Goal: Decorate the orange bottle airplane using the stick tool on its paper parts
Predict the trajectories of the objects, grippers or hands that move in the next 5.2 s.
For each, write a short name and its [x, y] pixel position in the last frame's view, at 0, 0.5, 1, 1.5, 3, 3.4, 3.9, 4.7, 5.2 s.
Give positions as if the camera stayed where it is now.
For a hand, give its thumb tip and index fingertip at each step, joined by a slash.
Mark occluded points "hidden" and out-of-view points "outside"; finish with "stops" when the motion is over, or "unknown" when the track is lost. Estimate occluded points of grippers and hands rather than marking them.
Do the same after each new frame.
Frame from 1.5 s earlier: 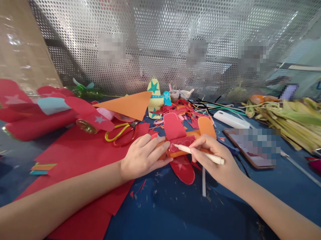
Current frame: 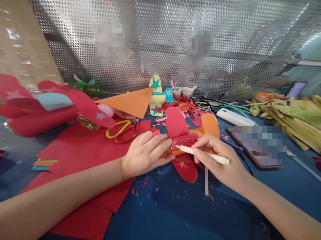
right hand: [193, 149]/[197, 156] [193, 150]/[197, 156] [192, 150]/[196, 156] [194, 148]/[198, 156] [194, 147]/[198, 151] [197, 146]/[202, 154] stops

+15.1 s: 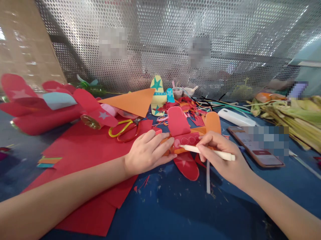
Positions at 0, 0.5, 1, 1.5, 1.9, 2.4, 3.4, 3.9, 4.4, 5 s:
white marker pen: [208, 152] [208, 151] [208, 152] [207, 153] [207, 152] [208, 151] [207, 152] [207, 151] [220, 142] [210, 145]
right hand: [198, 147]/[203, 154] [198, 146]/[203, 152] [198, 146]/[202, 153] [196, 147]/[201, 154] [197, 147]/[202, 154] [197, 145]/[202, 152] [197, 146]/[202, 154] [198, 146]/[203, 153] [208, 134]/[208, 140] [198, 139]/[203, 145]

